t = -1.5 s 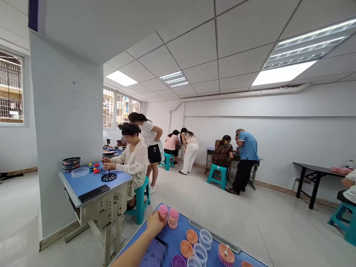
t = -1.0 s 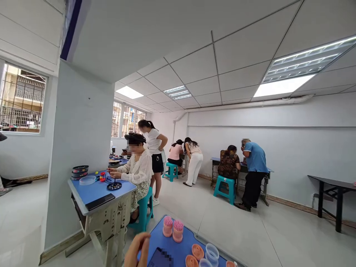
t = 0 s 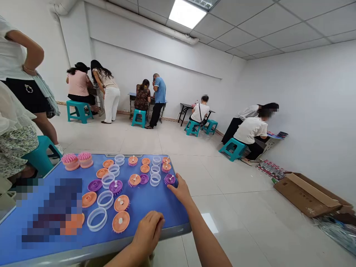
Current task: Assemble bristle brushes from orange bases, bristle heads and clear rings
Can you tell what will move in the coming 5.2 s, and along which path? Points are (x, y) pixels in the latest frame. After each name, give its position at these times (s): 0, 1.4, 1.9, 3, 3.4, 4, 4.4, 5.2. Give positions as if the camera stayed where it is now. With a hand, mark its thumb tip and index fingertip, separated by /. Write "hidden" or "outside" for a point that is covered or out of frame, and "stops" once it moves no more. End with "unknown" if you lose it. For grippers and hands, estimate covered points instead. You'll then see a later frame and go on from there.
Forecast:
purple bristle head: (170, 179) (177, 203) (177, 219) (176, 219) stops
clear plastic ring: (155, 179) (164, 207) (165, 221) (164, 221) (164, 221) (165, 224) (164, 224) (163, 227)
left hand: (161, 217)/(163, 221) (162, 214)/(163, 201) (164, 229)/(167, 215) (163, 210)/(161, 222) (167, 227)/(164, 217) (166, 234)/(166, 217) (165, 234)/(164, 217) (166, 243)/(164, 220)
right hand: (169, 185)/(174, 173) (175, 211)/(172, 194) (177, 230)/(171, 212) (175, 230)/(169, 210) (170, 219)/(167, 216) (180, 213)/(168, 213) (178, 215)/(167, 212) (171, 228)/(168, 215)

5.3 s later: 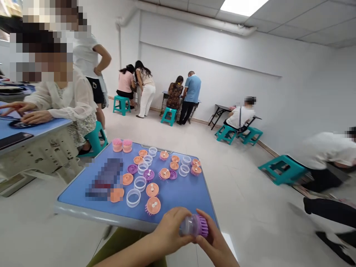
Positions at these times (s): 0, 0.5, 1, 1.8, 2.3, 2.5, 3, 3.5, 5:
purple bristle head: (202, 226) (210, 215) (218, 219) (211, 214) (209, 221) (207, 222) (212, 221) (210, 223) (200, 222)
clear plastic ring: (189, 225) (200, 208) (207, 212) (199, 210) (198, 216) (196, 217) (198, 218) (199, 220) (189, 218)
purple base: (172, 175) hidden hidden (188, 207) (187, 213) (185, 214) (182, 213) (188, 218) (180, 216)
left hand: (193, 240)/(193, 219) (177, 180)/(181, 174) (180, 174)/(179, 171) (185, 217)/(198, 197) (190, 226)/(191, 203) (191, 228)/(190, 203) (190, 226)/(187, 204) (191, 235)/(194, 210) (185, 223)/(189, 212)
right hand: (199, 231)/(197, 213) (207, 213)/(205, 204) (216, 218)/(214, 209) (203, 219)/(207, 200) (199, 226)/(204, 208) (197, 230)/(202, 209) (205, 227)/(207, 208) (203, 229)/(204, 210) (190, 232)/(194, 211)

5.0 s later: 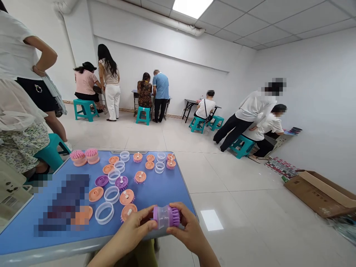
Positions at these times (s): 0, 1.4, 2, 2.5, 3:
left hand: (159, 223)/(165, 210) (153, 228)/(158, 204) (154, 229)/(160, 207) (153, 227)/(158, 205) (155, 227)/(158, 203)
right hand: (167, 230)/(168, 208) (172, 211)/(164, 213) (169, 213)/(167, 215) (166, 227)/(167, 205) (169, 225)/(167, 204)

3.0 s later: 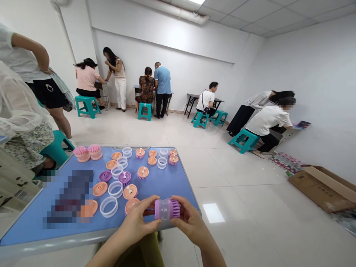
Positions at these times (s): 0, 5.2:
purple bristle head: (175, 209) (64, 163)
clear plastic ring: (165, 209) (67, 168)
purple base: (157, 209) (69, 171)
left hand: (158, 220)/(161, 198) (119, 194)/(122, 185)
right hand: (172, 219)/(170, 198) (172, 160)/(174, 156)

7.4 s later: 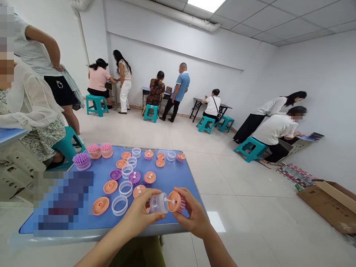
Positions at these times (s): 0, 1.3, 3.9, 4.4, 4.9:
orange head with pink bristles: (176, 202) (178, 206) (200, 194) stops
clear plastic ring: (159, 203) (165, 207) (191, 188) stops
orange base: (160, 163) (160, 163) hidden hidden (167, 167)
left hand: (163, 214)/(162, 195) (170, 216)/(173, 198) (166, 162)/(163, 159) (163, 164)/(161, 162) (165, 172)/(167, 166)
right hand: (176, 213)/(172, 190) (175, 209)/(173, 206) (202, 191)/(197, 187) unknown

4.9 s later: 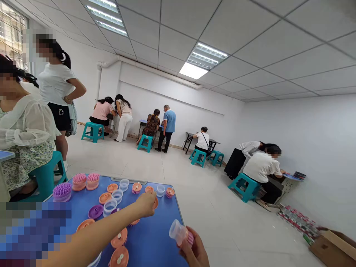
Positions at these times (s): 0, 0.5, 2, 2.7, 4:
orange head with pink bristles: (186, 239) (177, 245) (171, 252) (172, 252) (173, 255)
clear plastic ring: (177, 231) (166, 240) (161, 249) (161, 250) (163, 255)
orange base: (155, 202) (157, 238) (156, 246) (156, 246) (155, 252)
left hand: (153, 210)/(155, 201) (149, 250)/(157, 236) (153, 261)/(162, 235) (158, 265)/(161, 253) outside/(163, 245)
right hand: (184, 235)/(183, 228) (172, 252)/(174, 233) (166, 262)/(167, 238) (164, 265)/(166, 241) (171, 254)/(166, 244)

